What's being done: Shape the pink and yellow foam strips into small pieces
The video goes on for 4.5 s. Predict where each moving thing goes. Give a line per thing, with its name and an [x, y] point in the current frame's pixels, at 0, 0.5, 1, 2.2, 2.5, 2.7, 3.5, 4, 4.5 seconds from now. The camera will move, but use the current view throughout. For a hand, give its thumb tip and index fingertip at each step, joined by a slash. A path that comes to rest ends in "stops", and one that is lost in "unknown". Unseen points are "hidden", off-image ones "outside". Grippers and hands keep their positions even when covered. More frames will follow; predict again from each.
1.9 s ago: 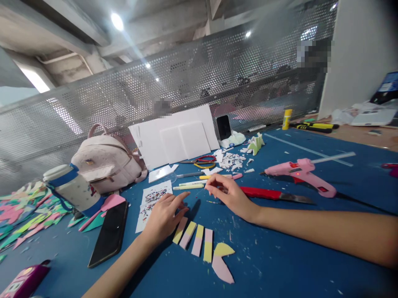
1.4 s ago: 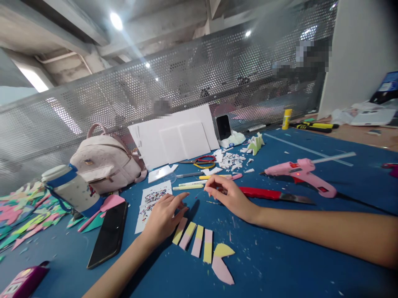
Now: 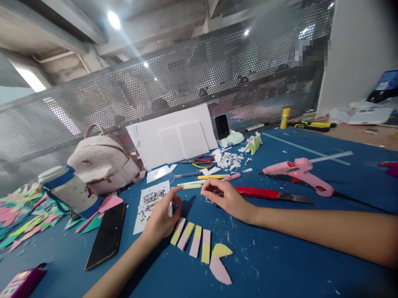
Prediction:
thin clear beading thread: [202, 193] [200, 196] [199, 200] [199, 204] stops
left hand: [176, 207]/[184, 188] [185, 206]/[184, 189] [186, 207]/[185, 190] [187, 209]/[186, 192] [187, 209]/[186, 193] [188, 209]/[187, 193] stops
right hand: [202, 191]/[204, 196] [201, 195]/[203, 199] [202, 200]/[203, 204] [203, 203]/[203, 206] stops

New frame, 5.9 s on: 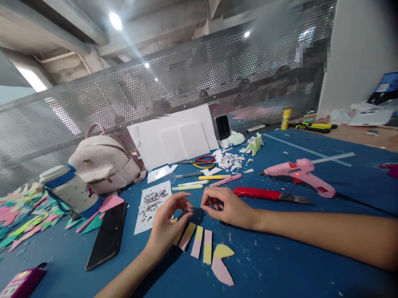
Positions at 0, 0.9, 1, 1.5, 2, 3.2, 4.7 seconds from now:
left hand: [191, 211]/[191, 195] [190, 208]/[186, 190] stops

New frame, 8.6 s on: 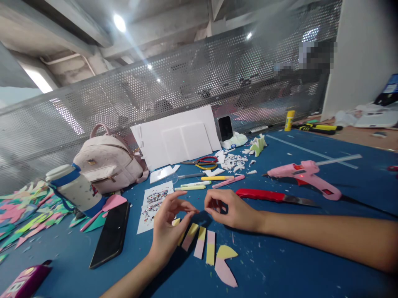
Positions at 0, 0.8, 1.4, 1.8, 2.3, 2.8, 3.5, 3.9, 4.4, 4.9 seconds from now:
thin clear beading thread: [205, 209] [203, 214] [203, 215] [202, 215] [204, 221] [205, 219] [205, 220] [204, 220] [204, 217] [207, 190]
left hand: [193, 212]/[186, 195] [196, 214]/[189, 197] [196, 214]/[190, 198] [196, 214]/[191, 198] [199, 214]/[197, 201] [202, 215]/[200, 204] [202, 215]/[200, 205] [202, 217]/[200, 206] [200, 213]/[197, 203] [181, 197]/[187, 187]
right hand: [209, 210]/[209, 212] [208, 215]/[207, 217] [208, 215]/[207, 216] [208, 216]/[206, 217] [204, 225]/[205, 218] [205, 220]/[206, 218] [208, 221]/[207, 220] [208, 223]/[206, 223] [205, 219]/[205, 219] [208, 188]/[209, 194]

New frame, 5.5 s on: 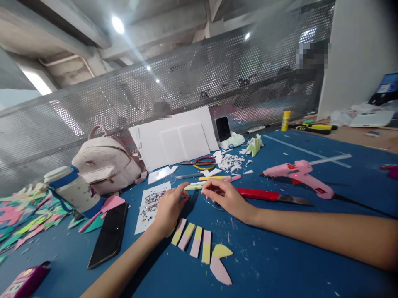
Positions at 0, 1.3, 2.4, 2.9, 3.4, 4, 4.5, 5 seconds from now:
left hand: [183, 199]/[191, 185] [183, 198]/[190, 185] [184, 199]/[190, 184] [184, 199]/[190, 184] [182, 198]/[189, 183] [188, 196]/[188, 180] [193, 200]/[186, 184] [193, 200]/[187, 185]
right hand: [202, 190]/[205, 195] [202, 191]/[204, 196] [201, 192]/[203, 197] [201, 192]/[203, 197] [201, 192]/[203, 197] [202, 193]/[204, 199] [203, 198]/[207, 203] [203, 197]/[206, 203]

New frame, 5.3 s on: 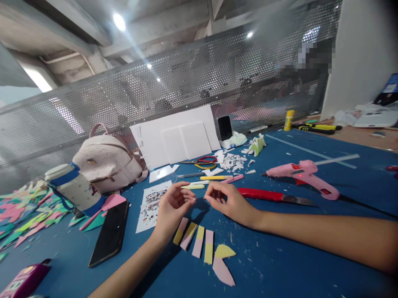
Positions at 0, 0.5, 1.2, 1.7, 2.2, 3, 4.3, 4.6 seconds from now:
thin clear beading thread: [204, 197] [204, 198] [202, 207] [201, 208] [201, 206] [202, 205] [205, 190] [206, 189]
left hand: [196, 199]/[190, 185] [197, 200]/[191, 185] [199, 206]/[199, 194] [200, 206]/[200, 196] [198, 205]/[201, 196] [198, 205]/[200, 198] [181, 200]/[190, 191] [182, 200]/[192, 192]
right hand: [206, 197]/[209, 202] [206, 198]/[209, 203] [205, 207]/[207, 210] [205, 208]/[204, 210] [206, 206]/[203, 208] [203, 207]/[203, 207] [206, 189]/[207, 194] [207, 187]/[208, 191]

